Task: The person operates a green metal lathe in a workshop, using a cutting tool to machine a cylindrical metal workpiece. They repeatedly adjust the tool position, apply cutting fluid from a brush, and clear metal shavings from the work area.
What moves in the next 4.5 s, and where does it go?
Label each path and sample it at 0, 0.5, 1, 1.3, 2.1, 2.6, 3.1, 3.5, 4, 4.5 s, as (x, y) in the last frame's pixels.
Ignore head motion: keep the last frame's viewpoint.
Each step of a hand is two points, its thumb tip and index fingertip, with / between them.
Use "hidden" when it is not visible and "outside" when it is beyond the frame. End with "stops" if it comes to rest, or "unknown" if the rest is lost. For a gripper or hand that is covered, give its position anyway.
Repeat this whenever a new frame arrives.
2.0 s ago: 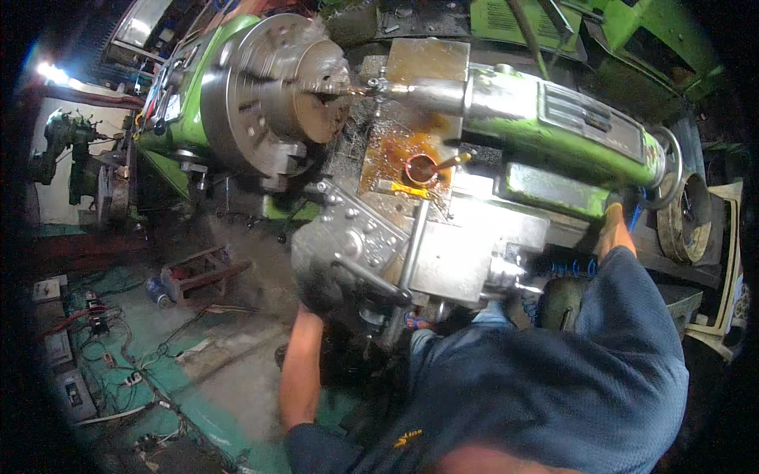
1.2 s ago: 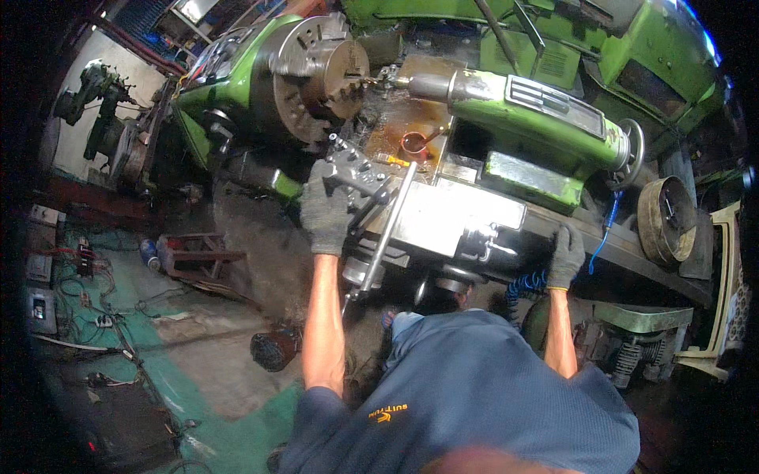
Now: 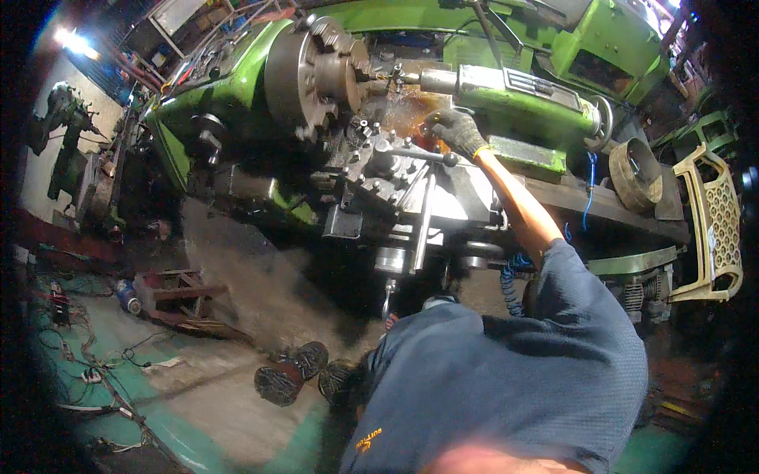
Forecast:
red-handled oil brush: (427, 126) (443, 120) (441, 124) (415, 79) (386, 71) (448, 114) (447, 120) stops
left hand: (365, 375)/(366, 374) (357, 359)/(357, 357) (370, 378)/(369, 377) (342, 354)/(342, 352) (350, 362)/(349, 362) (344, 359)/(341, 360) (341, 355)/(342, 358) (307, 350)/(306, 350) (287, 322)/(287, 321) (291, 299)/(289, 300)
right hand: (433, 127)/(428, 121) (447, 121)/(443, 116) (453, 123)/(449, 118) (440, 83)/(440, 84) (405, 68)/(411, 65) (451, 113)/(452, 111) (469, 122)/(485, 111) (422, 137)/(433, 144) (426, 137)/(442, 149) (472, 165)/(471, 162)

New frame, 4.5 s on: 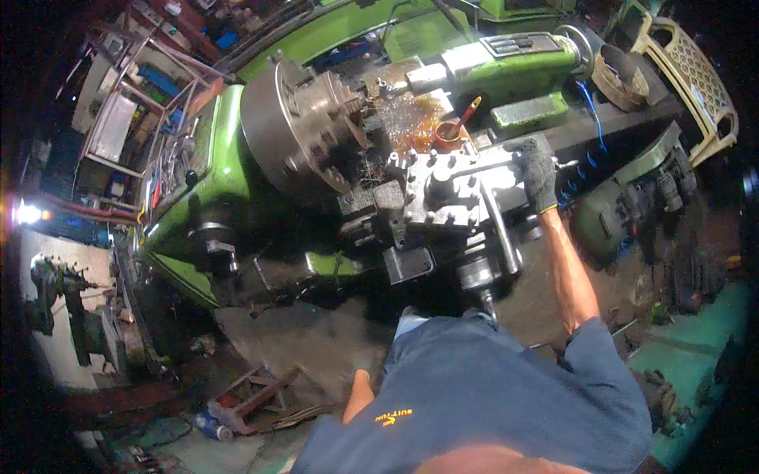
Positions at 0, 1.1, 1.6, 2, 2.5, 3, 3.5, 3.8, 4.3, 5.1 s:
bent metal control lever: hidden (335, 259) (334, 261) (335, 260) (335, 259) (334, 260) (335, 260) (335, 260) (334, 260) (351, 283)
left hand: (373, 350)/(371, 352) (341, 270)/(341, 273) (340, 268)/(339, 273) (339, 267)/(339, 271) (340, 268)/(339, 272) (339, 267)/(339, 271) (340, 269)/(338, 273) (340, 269)/(338, 273) (340, 268)/(339, 273) (367, 304)/(368, 305)
right hand: (519, 150)/(512, 147) (517, 174)/(516, 166) (518, 172)/(517, 165) (517, 171)/(516, 166) (517, 172)/(516, 166) (511, 169)/(519, 169) (513, 169)/(519, 169) (512, 169)/(519, 170) (511, 168)/(518, 170) (518, 165)/(524, 168)

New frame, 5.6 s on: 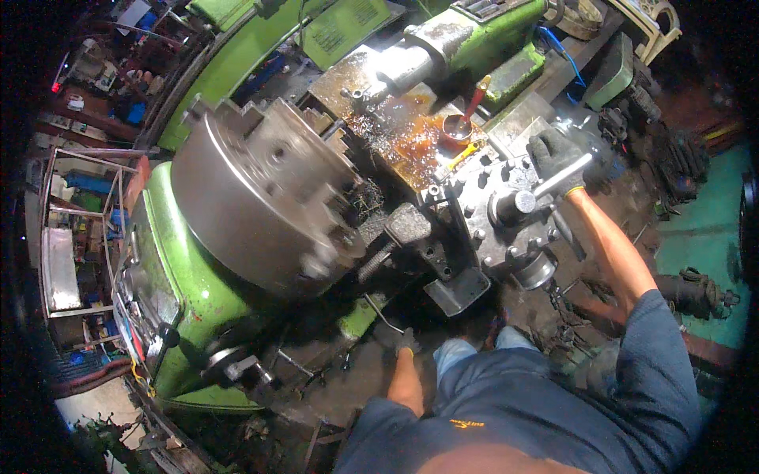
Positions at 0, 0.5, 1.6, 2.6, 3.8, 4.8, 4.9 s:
left hand: (416, 330)/(406, 331) (359, 335)/(356, 328) (159, 253)/(154, 249) (161, 250)/(158, 248) (161, 251)/(156, 249) stops

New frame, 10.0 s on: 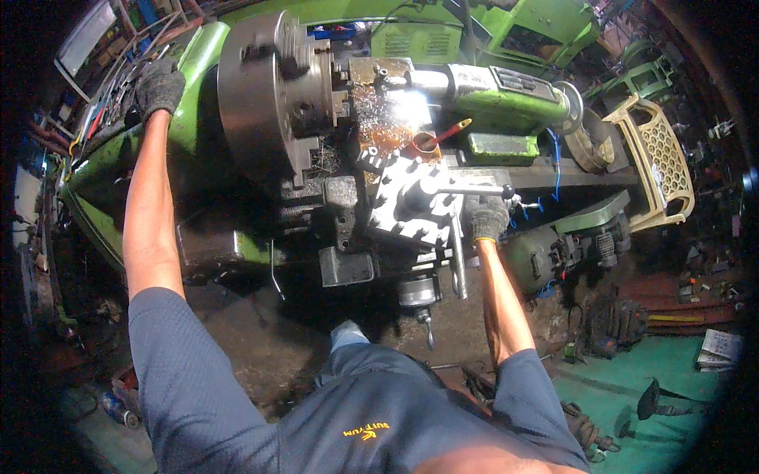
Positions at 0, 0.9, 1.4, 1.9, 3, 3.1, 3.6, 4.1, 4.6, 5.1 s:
blue air blow gun with coiled hose: (553, 134) (553, 134) (553, 134) (553, 134) (553, 134) (553, 134) (553, 134) (553, 134) (553, 134) (541, 153)
metal tailstock handwheel: (568, 107) (568, 107) (568, 107) (568, 107) (564, 124) (562, 125) (569, 117) (576, 108) (579, 108) (585, 111)
left hand: (174, 71)/(170, 69) (169, 74)/(167, 64) (318, 126)/(315, 108) (516, 204)/(500, 203) (486, 219)/(489, 202) (486, 222)/(489, 205) (483, 229)/(482, 215) (494, 225)/(491, 215) (497, 194)/(489, 198) (482, 179)/(479, 191)
right hand: (472, 192)/(483, 200) (469, 190)/(476, 190) (470, 196)/(477, 193) (545, 162)/(543, 162) (575, 109)/(582, 113) (575, 108)/(580, 112) (575, 107)/(578, 109) (579, 116)/(585, 118) (584, 119)/(581, 117) (533, 143)/(536, 136)

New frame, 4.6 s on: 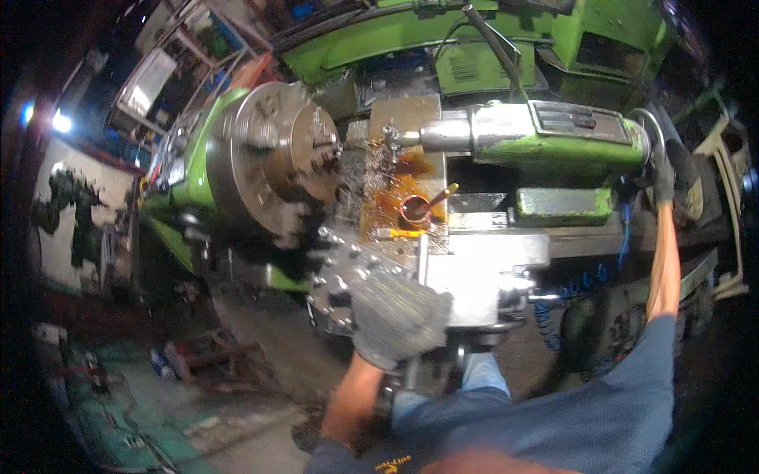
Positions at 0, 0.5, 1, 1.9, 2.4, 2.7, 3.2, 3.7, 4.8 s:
blue air blow gun with coiled hose: (625, 196) (613, 203) (664, 254) (438, 149) (423, 161) (429, 147) (424, 139) (432, 142) (391, 137)
left hand: (445, 300)/(432, 302) (424, 278)/(414, 294) (422, 276)/(411, 299) (433, 259)/(418, 275) (431, 266)/(419, 280) (432, 264)/(422, 279) (424, 266)/(417, 279) (429, 262)/(417, 280) (432, 267)/(417, 278)
right hand: (663, 156)/(662, 152) (611, 187)/(615, 176) (637, 243)/(640, 230) (449, 169)/(449, 151) (435, 175)/(423, 143) (440, 167)/(438, 145) (431, 164)/(434, 145) (440, 164)/(436, 140) (419, 158)/(406, 152)

